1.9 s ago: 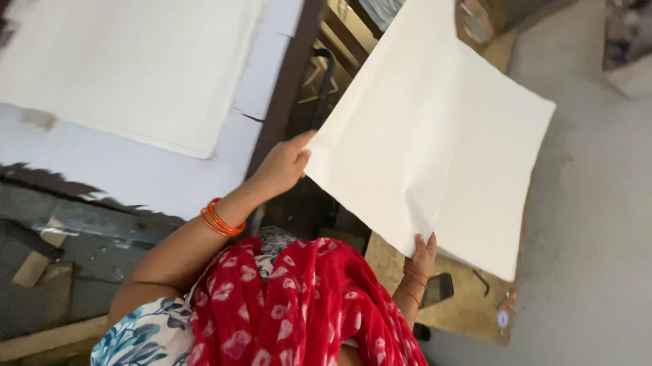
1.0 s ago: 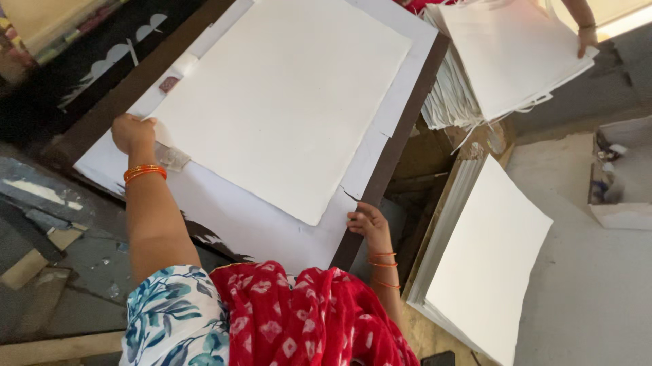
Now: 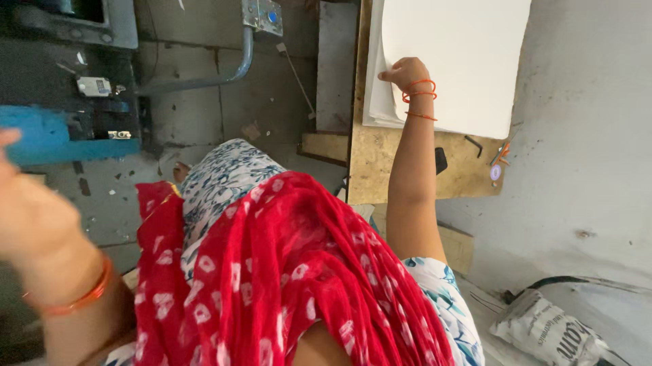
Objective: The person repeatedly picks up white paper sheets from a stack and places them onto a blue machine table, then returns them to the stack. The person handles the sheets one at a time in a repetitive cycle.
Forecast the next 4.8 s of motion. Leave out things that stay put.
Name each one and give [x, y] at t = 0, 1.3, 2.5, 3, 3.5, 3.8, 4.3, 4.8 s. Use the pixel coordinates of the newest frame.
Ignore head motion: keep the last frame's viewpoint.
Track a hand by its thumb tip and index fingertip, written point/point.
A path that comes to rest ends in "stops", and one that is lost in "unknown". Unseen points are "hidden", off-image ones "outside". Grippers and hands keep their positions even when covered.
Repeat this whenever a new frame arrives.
white paper sheet: [453, 51] [374, 51] outside outside hidden hidden hidden hidden
white paper sheet: hidden [467, 18] [467, 18] [460, 16] [452, 49] [451, 58] [450, 56] [450, 52]
right hand: [382, 77]/[400, 78] [419, 156]/[419, 152] [261, 48]/[256, 33] [374, 76]/[392, 73] [379, 69]/[385, 71] [372, 69]/[379, 70] [356, 74]/[368, 76] [357, 74]/[366, 72]

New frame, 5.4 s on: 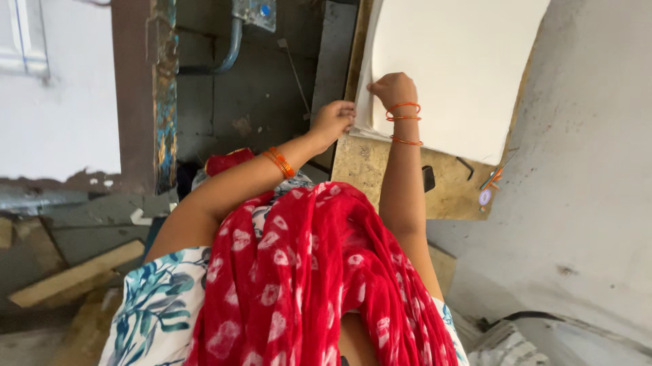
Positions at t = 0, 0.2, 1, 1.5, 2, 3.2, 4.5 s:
white paper sheet: [453, 71] [453, 64] [449, 69] [461, 14] [399, 66] outside hidden
white paper sheet: hidden hidden hidden hidden [470, 21] [470, 21] [442, 87]
left hand: [352, 116]/[355, 105] [360, 113]/[363, 99] [361, 110]/[366, 104] [340, 101]/[351, 88] [266, 111]/[275, 86] outside unknown
right hand: [370, 85]/[378, 89] [369, 83]/[375, 86] [361, 85]/[369, 87] [475, 141]/[476, 138] [405, 169]/[407, 158] [163, 10]/outside [374, 94]/[388, 105]

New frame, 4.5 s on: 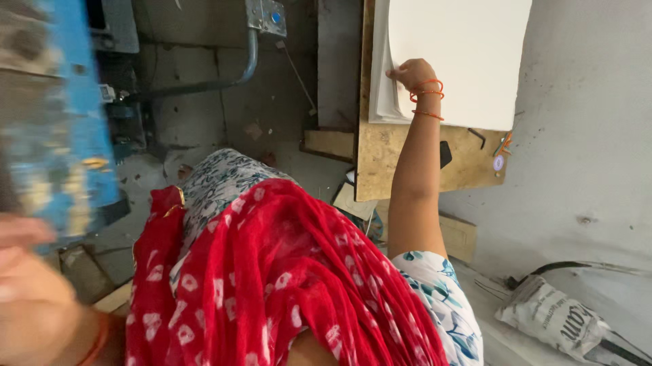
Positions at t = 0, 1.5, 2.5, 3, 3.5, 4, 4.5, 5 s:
white paper sheet: [456, 53] [348, 32] outside outside stops
white paper sheet: hidden outside outside outside [446, 41] [437, 54] [444, 38] [341, 37]
right hand: [389, 74]/[404, 82] [409, 143]/[413, 132] [182, 46]/[174, 23] [360, 65]/[387, 63] [371, 64]/[382, 63] [359, 67]/[380, 75] [349, 64]/[368, 62] [404, 146]/[409, 135]

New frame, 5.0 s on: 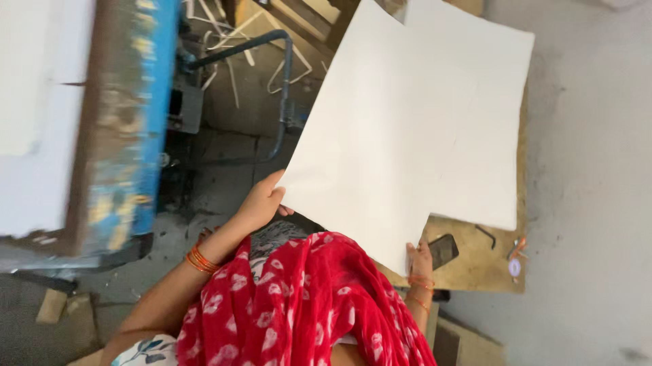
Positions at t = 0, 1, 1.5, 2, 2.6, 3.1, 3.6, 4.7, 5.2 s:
white paper sheet: [362, 142] [82, 29] [72, 68] [72, 68] [72, 68] [72, 68] [72, 68] hidden hidden
white paper sheet: [474, 117] [474, 117] [451, 136] [456, 168] [442, 164] [439, 154] [401, 131] [124, 36] [59, 56]
white paper sheet: hidden hidden hidden hidden hidden hidden [502, 131] [502, 131] [453, 123]
left hand: [283, 188]/[291, 170] outside unknown
right hand: [410, 239]/[415, 231] [258, 129]/[258, 116] [372, 176]/[394, 176] [390, 169]/[402, 166] [375, 169]/[385, 166] [370, 168]/[384, 163] [436, 244]/[434, 243] [245, 140]/[246, 130] [376, 164]/[394, 166]

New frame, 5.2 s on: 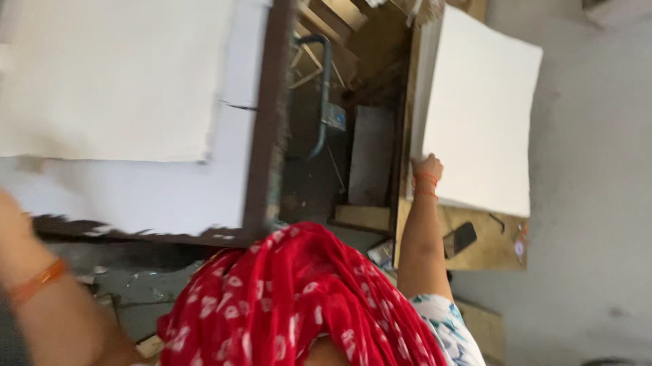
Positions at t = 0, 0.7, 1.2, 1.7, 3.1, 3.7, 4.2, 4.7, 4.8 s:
white paper sheet: [479, 112] [471, 151] [466, 149] [464, 139] [146, 55] hidden hidden hidden hidden
white paper sheet: hidden hidden hidden hidden [444, 124] [475, 112] [482, 143] [485, 143] [483, 132]
right hand: [408, 155]/[425, 156] [406, 157]/[423, 164] [392, 158]/[409, 160] [396, 156]/[407, 153] [292, 124]/[290, 114] [410, 159]/[428, 156] [415, 158]/[430, 163] [407, 155]/[419, 155] [409, 152]/[419, 146]

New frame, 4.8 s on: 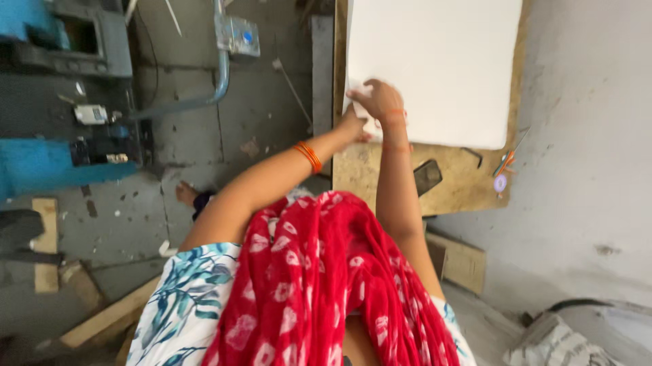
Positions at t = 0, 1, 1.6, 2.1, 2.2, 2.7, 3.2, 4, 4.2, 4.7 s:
white paper sheet: [433, 63] [385, 17] [396, 29] [407, 43] [395, 49] [390, 45] [363, 16] outside outside outside
white paper sheet: hidden [210, 142] [267, 130] [332, 214] stops
left hand: [363, 122]/[358, 105] [263, 4]/outside [281, 54]/[288, 36] [300, 111]/[307, 99] [284, 127]/[288, 116] [283, 112]/[292, 96] [236, 59]/[252, 41] outside outside outside
right hand: [352, 94]/[367, 85] [426, 136]/[420, 138] [411, 138]/[406, 137] [486, 159]/[490, 164] [472, 172]/[492, 180] [432, 168]/[432, 174] [409, 139]/[408, 128] outside [148, 62]/[146, 32] [236, 69]/[236, 61]

